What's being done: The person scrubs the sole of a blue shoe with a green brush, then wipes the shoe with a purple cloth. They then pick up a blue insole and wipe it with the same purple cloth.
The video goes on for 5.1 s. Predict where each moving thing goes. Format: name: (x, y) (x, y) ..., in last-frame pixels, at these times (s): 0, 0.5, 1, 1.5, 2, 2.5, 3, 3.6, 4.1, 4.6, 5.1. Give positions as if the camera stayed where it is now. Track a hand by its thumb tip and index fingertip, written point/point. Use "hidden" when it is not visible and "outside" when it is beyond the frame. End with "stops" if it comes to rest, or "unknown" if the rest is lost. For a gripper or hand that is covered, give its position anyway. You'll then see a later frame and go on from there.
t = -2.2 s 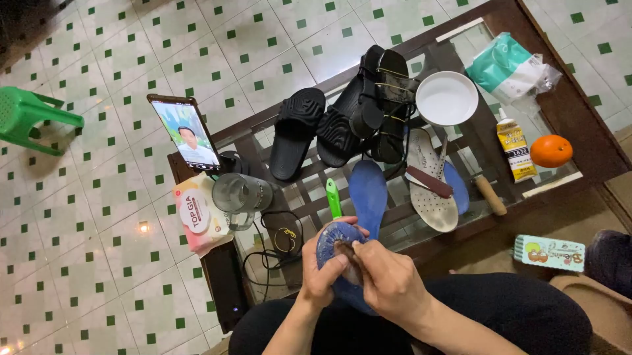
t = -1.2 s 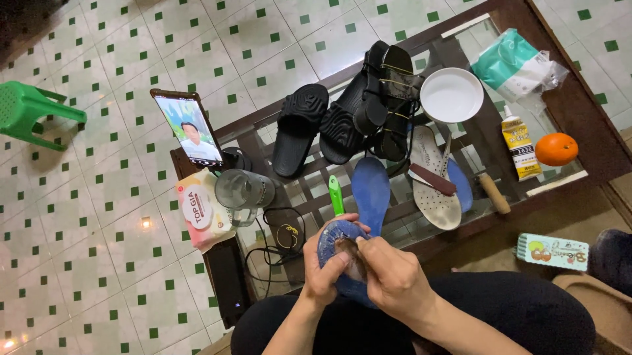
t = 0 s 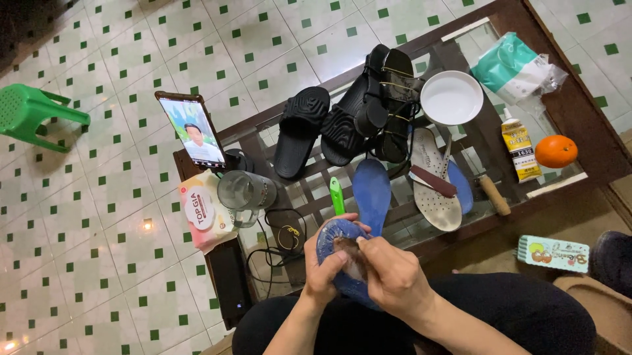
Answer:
blue fabric shoe on a last: (346, 264) (347, 264) (348, 264) (347, 264) (350, 264) (354, 270) (357, 280) stops
left hand: (346, 255)/(357, 218) (348, 256)/(358, 219) (349, 256)/(358, 219) (349, 257)/(358, 219) (350, 255)/(360, 220) (349, 254)/(363, 220) (342, 255)/(364, 225) stops
right hand: (367, 253)/(358, 247) (369, 252)/(356, 245) (368, 251)/(359, 249) (369, 254)/(356, 243) (365, 253)/(360, 253) (371, 250)/(364, 241) (376, 254)/(365, 235) (377, 252)/(363, 234) stops

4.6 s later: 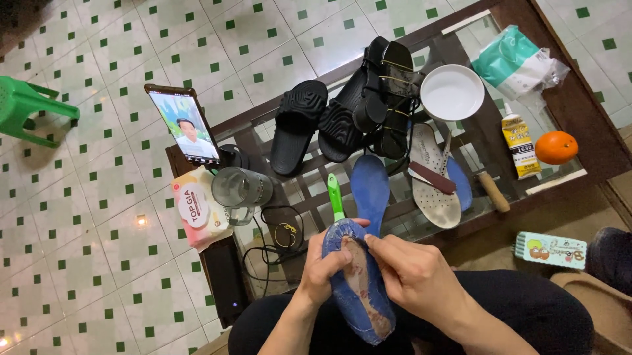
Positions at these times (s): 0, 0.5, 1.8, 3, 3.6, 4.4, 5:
left hand: (349, 255)/(367, 225) (348, 256)/(366, 225) (345, 254)/(362, 222) (352, 251)/(365, 217) (349, 252)/(364, 219) (343, 250)/(358, 216) (337, 250)/(354, 217)
right hand: (382, 255)/(366, 236) (380, 253)/(365, 234) (371, 254)/(360, 236) (364, 249)/(360, 243) (374, 252)/(365, 235) (406, 193)/(404, 188) (415, 172)/(402, 173)

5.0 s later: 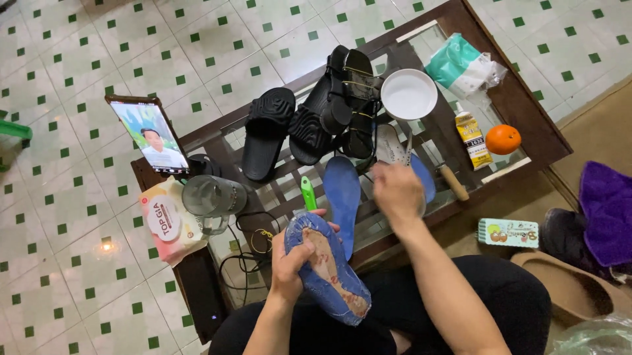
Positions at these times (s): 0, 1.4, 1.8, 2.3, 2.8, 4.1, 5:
left hand: (312, 247)/(327, 215) (317, 239)/(332, 212) (320, 241)/(333, 214) (319, 244)/(332, 215) (321, 244)/(334, 217) (325, 245)/(337, 214) (327, 247)/(339, 217)
right hand: (383, 171)/(371, 173) (348, 243)/(331, 219) (349, 243)/(333, 225) (355, 244)/(335, 225) (357, 245)/(335, 226) (353, 243)/(339, 234) (351, 244)/(342, 240)

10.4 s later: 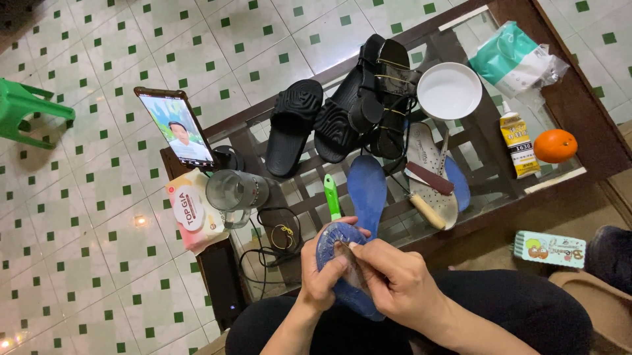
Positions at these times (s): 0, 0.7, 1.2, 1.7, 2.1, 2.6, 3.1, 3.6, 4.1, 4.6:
blue fabric shoe on a last: (346, 270) (344, 269) (345, 270) (355, 281) (357, 289) (357, 291) stops
awl with darker wooden handle: hidden hidden hidden hidden (456, 250) (446, 242) (436, 235) (447, 237) (457, 244) hidden
left hand: (346, 259)/(357, 222) (344, 258)/(355, 222) (345, 258)/(358, 222) (336, 245)/(362, 221) (321, 240)/(366, 226) (316, 239)/(366, 224) (318, 240)/(367, 222) (315, 241)/(366, 222) (324, 247)/(366, 221) (318, 240)/(371, 228)
right hand: (360, 262)/(352, 256) (364, 262)/(354, 253) (362, 259)/(352, 253) (368, 259)/(359, 247) (388, 236)/(365, 234) (377, 232)/(362, 227) (376, 232)/(363, 227) (382, 235)/(367, 232) (385, 238)/(372, 236) (382, 231)/(371, 227)

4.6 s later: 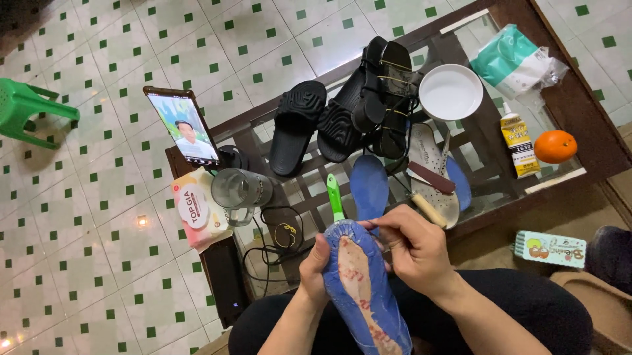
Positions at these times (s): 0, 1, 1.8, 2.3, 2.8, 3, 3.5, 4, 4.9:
blue fabric shoe on a last: (363, 288) (354, 287) (352, 287) (355, 285) (352, 274) (347, 269) stops
awl with pale wooden handle: (428, 209) (428, 209) (402, 208) (384, 207) hidden hidden hidden hidden hidden
left hand: (321, 236)/(373, 226) (310, 215)/(373, 220) (303, 217)/(366, 216) (309, 226)/(365, 217) (318, 238)/(360, 215) (315, 238)/(358, 214) (312, 240)/(355, 213) stops
right hand: (384, 227)/(373, 224) (496, 150)/(494, 137) (397, 180)/(399, 177) (387, 217)/(388, 222) (370, 243)/(366, 232) (367, 240)/(361, 229) (364, 240)/(360, 229) (361, 241)/(352, 230) (359, 243)/(352, 230)

